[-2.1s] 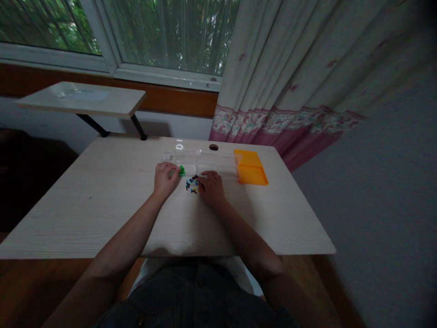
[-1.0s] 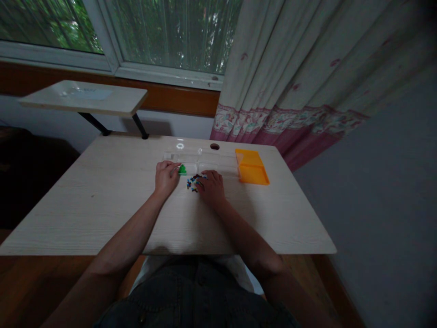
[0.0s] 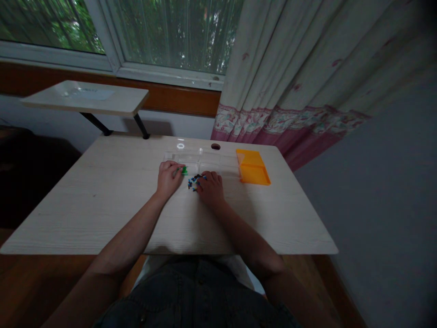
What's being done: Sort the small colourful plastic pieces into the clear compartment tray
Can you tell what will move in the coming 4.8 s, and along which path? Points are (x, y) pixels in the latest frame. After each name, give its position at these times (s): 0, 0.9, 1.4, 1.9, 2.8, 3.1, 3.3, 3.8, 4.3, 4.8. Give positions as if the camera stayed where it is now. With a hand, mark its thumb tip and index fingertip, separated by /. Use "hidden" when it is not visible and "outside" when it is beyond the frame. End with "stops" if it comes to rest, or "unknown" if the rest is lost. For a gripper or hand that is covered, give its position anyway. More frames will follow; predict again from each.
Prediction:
small green plastic piece: hidden hidden hidden hidden (192, 177) (179, 168) (179, 168) (181, 167) hidden hidden
left hand: (181, 169)/(184, 167) (184, 172)/(187, 170) (193, 182)/(196, 178) (193, 181)/(196, 179) (192, 178)/(195, 176) (180, 168)/(181, 167) (179, 167)/(181, 167) (180, 168)/(183, 166) (188, 174)/(191, 172) (192, 179)/(195, 176)
right hand: (198, 186)/(198, 182) (197, 186)/(198, 184) (199, 182)/(199, 180) (199, 181)/(198, 179) (201, 179)/(200, 178) (212, 173)/(210, 173) (215, 171)/(213, 171) (216, 177)/(214, 178) (219, 197)/(215, 195) (217, 190)/(212, 189)

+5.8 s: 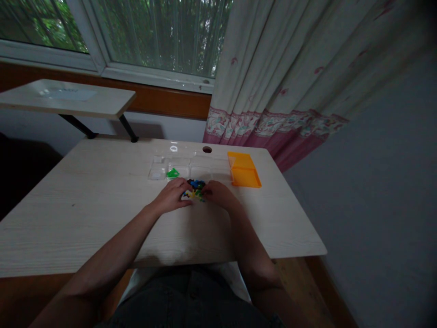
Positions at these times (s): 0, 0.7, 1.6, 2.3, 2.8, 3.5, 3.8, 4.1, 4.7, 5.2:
small green plastic piece: hidden hidden (188, 187) (187, 185) (187, 185) (187, 186) (179, 176) (170, 172) stops
left hand: (193, 203)/(193, 191) (193, 195)/(191, 188) (189, 188)/(189, 187) (188, 187)/(188, 185) (187, 187)/(186, 185) (190, 190)/(190, 188) (178, 178)/(179, 177) (170, 172)/(169, 172) stops
right hand: (206, 195)/(202, 194) (203, 193)/(201, 193) (202, 184)/(202, 191) (205, 181)/(205, 188) (203, 191)/(199, 189) (193, 187)/(192, 189) (199, 186)/(198, 187) (197, 192)/(198, 191) stops

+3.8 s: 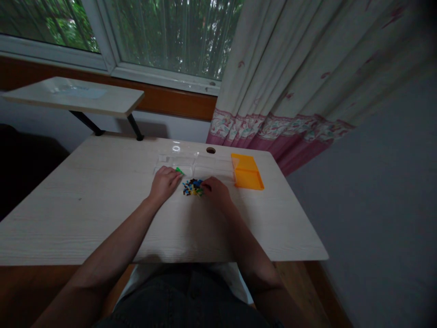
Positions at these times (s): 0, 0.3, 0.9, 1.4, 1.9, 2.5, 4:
small green plastic piece: (182, 175) (174, 171) (173, 171) (175, 171) hidden hidden hidden
left hand: (182, 177)/(183, 177) (174, 172)/(173, 171) (175, 172)/(174, 170) (175, 172)/(175, 171) (187, 184)/(191, 181) (192, 189)/(194, 187) (186, 182)/(187, 180)

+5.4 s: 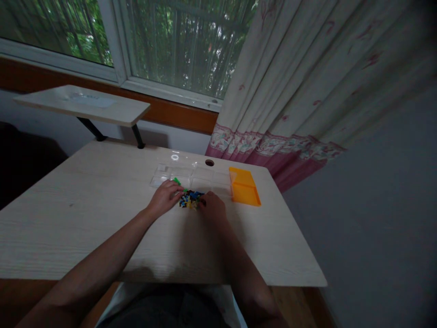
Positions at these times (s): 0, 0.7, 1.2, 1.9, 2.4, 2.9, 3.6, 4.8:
small green plastic piece: (184, 190) (183, 190) (183, 190) (175, 184) (172, 180) hidden hidden hidden
left hand: (183, 194)/(185, 191) (183, 193)/(183, 190) (182, 192)/(184, 191) (175, 185)/(175, 185) (171, 182)/(173, 180) (190, 201)/(193, 196) (179, 186)/(179, 185) (173, 182)/(172, 181)
right hand: (200, 202)/(200, 202) (203, 200)/(201, 199) (195, 203)/(193, 201) (206, 195)/(203, 193) (203, 198)/(201, 195) (193, 195)/(194, 200) (208, 193)/(206, 193) (201, 199)/(199, 197)

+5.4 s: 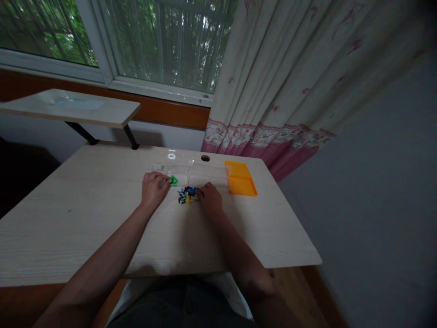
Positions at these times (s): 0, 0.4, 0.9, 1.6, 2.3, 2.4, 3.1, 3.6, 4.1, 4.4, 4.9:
small green plastic piece: hidden hidden hidden (187, 192) (175, 183) (173, 182) (168, 179) hidden hidden hidden hidden
small green plastic piece: hidden hidden hidden hidden hidden hidden hidden hidden hidden (186, 193) (180, 186)
left hand: (170, 180)/(169, 178) (170, 180)/(168, 179) (179, 187)/(181, 182) (187, 195)/(189, 191) (175, 182)/(174, 182) (173, 181)/(173, 182) (169, 179)/(169, 180) (175, 184)/(178, 181) (186, 196)/(191, 190) (186, 196)/(189, 192) (179, 187)/(180, 187)
right hand: (200, 192)/(198, 193) (200, 194)/(198, 194) (196, 191)/(195, 191) (191, 192)/(190, 194) (199, 199)/(197, 199) (199, 200)/(197, 200) (198, 198)/(196, 199) (196, 193)/(195, 193) (192, 194)/(192, 195) (191, 194)/(191, 196) (207, 186)/(206, 187)

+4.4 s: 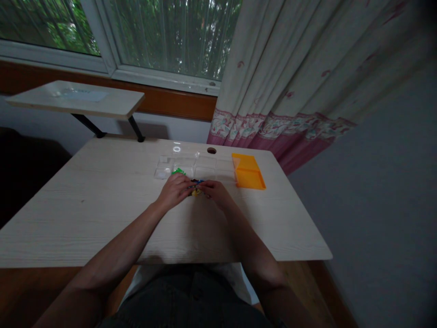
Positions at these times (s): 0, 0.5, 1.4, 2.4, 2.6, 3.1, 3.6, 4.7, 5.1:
small green plastic piece: (193, 186) (187, 178) (176, 173) hidden hidden hidden hidden hidden hidden
small green plastic piece: hidden hidden hidden hidden hidden hidden (194, 184) (178, 173) (176, 173)
left hand: (193, 189)/(196, 185) (186, 180)/(186, 179) (177, 173)/(175, 172) (179, 175)/(182, 172) (185, 181)/(190, 177) (194, 188)/(197, 182) (193, 186)/(196, 182) (179, 175)/(177, 172) (177, 174)/(177, 172)
right hand: (198, 187)/(197, 189) (214, 179)/(213, 179) (207, 187)/(206, 187) (208, 186)/(206, 187) (206, 185)/(204, 185) (197, 186)/(196, 188) (198, 185)/(195, 188) (217, 188)/(214, 188) (214, 188)/(213, 188)

